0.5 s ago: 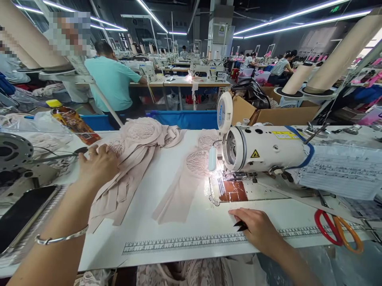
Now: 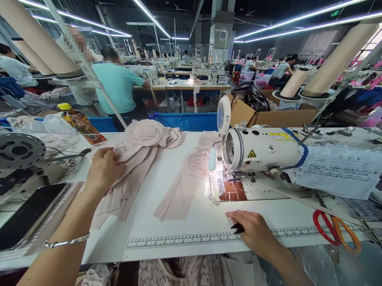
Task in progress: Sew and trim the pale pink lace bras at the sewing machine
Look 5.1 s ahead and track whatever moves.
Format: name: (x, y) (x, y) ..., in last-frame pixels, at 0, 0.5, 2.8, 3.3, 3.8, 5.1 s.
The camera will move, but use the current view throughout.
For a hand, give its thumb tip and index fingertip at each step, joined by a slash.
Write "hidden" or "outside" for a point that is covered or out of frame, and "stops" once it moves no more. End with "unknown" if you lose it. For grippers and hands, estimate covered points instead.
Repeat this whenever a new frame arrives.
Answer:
pale pink lace bra: (127, 153) (195, 218) (212, 212) (209, 211) (199, 216) (228, 212)
small black thread snips: (238, 228) hidden hidden hidden (222, 234) (237, 187)
right hand: (243, 224)/(225, 216) (217, 257)/outside unknown

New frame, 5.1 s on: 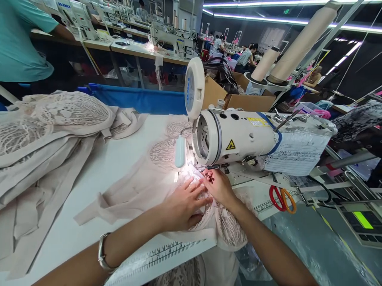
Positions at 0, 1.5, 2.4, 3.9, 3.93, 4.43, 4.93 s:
pale pink lace bra: (200, 208) (200, 213) (203, 211) (203, 202) (203, 202) (202, 196) (202, 194)
small black thread snips: (209, 178) (200, 190) (202, 185) (212, 193) (211, 193) (207, 189) (208, 188)
left hand: (203, 218)/(213, 201) (198, 196)/(198, 178) (197, 197)/(198, 184) (198, 200)/(198, 193) (198, 201)/(198, 193) (198, 196)/(195, 192) (193, 191)/(196, 186)
right hand: (202, 177)/(203, 174) (203, 183)/(196, 175) (206, 183)/(202, 179) (214, 194)/(203, 178) (214, 194)/(202, 178) (212, 189)/(198, 176) (211, 186)/(197, 178)

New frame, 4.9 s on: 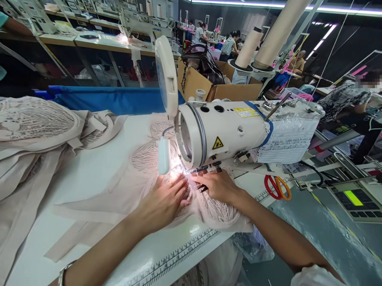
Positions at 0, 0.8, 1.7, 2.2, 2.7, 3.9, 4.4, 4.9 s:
pale pink lace bra: (147, 153) (147, 153) (147, 153) (147, 153) hidden (46, 149) (90, 218) outside
pale pink lace bra: (193, 200) (195, 194) (193, 193) (191, 187) (193, 190) stops
small black thread snips: (203, 188) (203, 182) (207, 186) (204, 180) (203, 224) (137, 171) (183, 199) (209, 261)
left hand: (185, 195)/(189, 189) (187, 197)/(189, 185) (186, 195)/(190, 183) (180, 183)/(184, 178) unknown
right hand: (205, 185)/(190, 179) (201, 185)/(200, 175) (213, 183)/(194, 181) (202, 178)/(193, 175) (194, 221)/(188, 225) (140, 157)/(135, 168) (170, 195)/(160, 224) (200, 262)/(211, 278)

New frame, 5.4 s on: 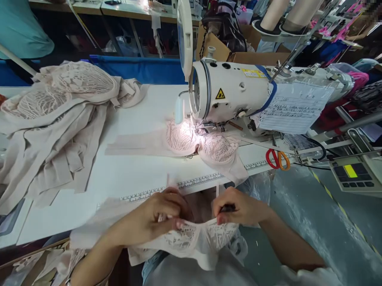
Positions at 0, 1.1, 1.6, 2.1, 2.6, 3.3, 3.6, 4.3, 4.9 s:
pale pink lace bra: (197, 237) (198, 236) (228, 232) (212, 214) (204, 212) (199, 207) (208, 210) (215, 209) (219, 208)
small black thread snips: (227, 208) (228, 187) (266, 212) (231, 221) (248, 208) (244, 192) (256, 197) (237, 203) (242, 191)
left hand: (186, 224)/(179, 240) (172, 199)/(163, 211) (189, 186)/(185, 183) (203, 208)/(206, 207) (183, 201)/(183, 201) (177, 197)/(176, 198) (187, 203)/(184, 201) (208, 202)/(205, 213) (210, 203)/(204, 215)
right hand: (214, 223)/(222, 225) (225, 193)/(230, 199) (254, 235)/(253, 235) (216, 211)/(209, 213) (234, 219)/(234, 220) (230, 189)/(228, 192) (239, 202)/(243, 206) (220, 213)/(222, 202) (229, 195)/(235, 197)

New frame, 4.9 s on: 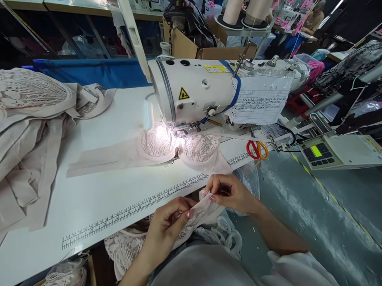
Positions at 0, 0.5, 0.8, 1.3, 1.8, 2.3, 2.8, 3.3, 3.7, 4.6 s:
pale pink lace bra: (199, 214) (202, 214) (204, 213) (204, 215) (204, 212) (191, 220) (205, 219) (162, 245) (175, 226) (177, 191)
small black thread snips: (223, 190) (219, 196) (225, 184) (203, 194) (219, 190) (209, 201) (266, 232) (218, 205) (204, 204) hidden
left hand: (192, 210)/(188, 223) (203, 206)/(202, 205) (203, 199)/(202, 206) (202, 201)/(204, 204) (200, 199)/(201, 204) (196, 196)/(197, 200) (185, 203)/(187, 174) (126, 272)/(131, 272) (150, 229)/(157, 223) (165, 159)/(177, 154)
right hand: (210, 198)/(218, 197) (203, 202)/(209, 196) (215, 185)/(211, 198) (202, 199)/(202, 195) (213, 195)/(208, 194) (204, 207)/(197, 201) (243, 265)/(247, 236) (207, 213)/(214, 219) (202, 205)/(203, 206) unknown

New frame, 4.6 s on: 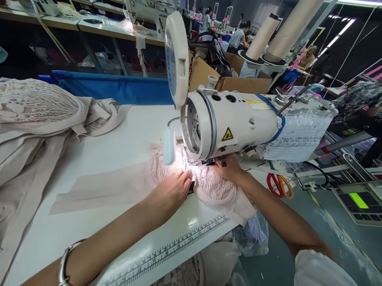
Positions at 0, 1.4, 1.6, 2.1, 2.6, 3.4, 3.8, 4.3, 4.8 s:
pale pink lace bra: (194, 176) (192, 182) (196, 184) (194, 187) (184, 186) (181, 184) (178, 182) (178, 178) (173, 177)
small black thread snips: hidden hidden (203, 172) (203, 178) (202, 180) (208, 183) stops
left hand: (177, 192)/(190, 184) (171, 173)/(184, 172) (182, 179)/(189, 171) (184, 185)/(191, 172) (173, 174)/(190, 168) (189, 182)/(197, 179) (182, 177)/(189, 179) (180, 178)/(191, 178) (183, 178)/(190, 177)

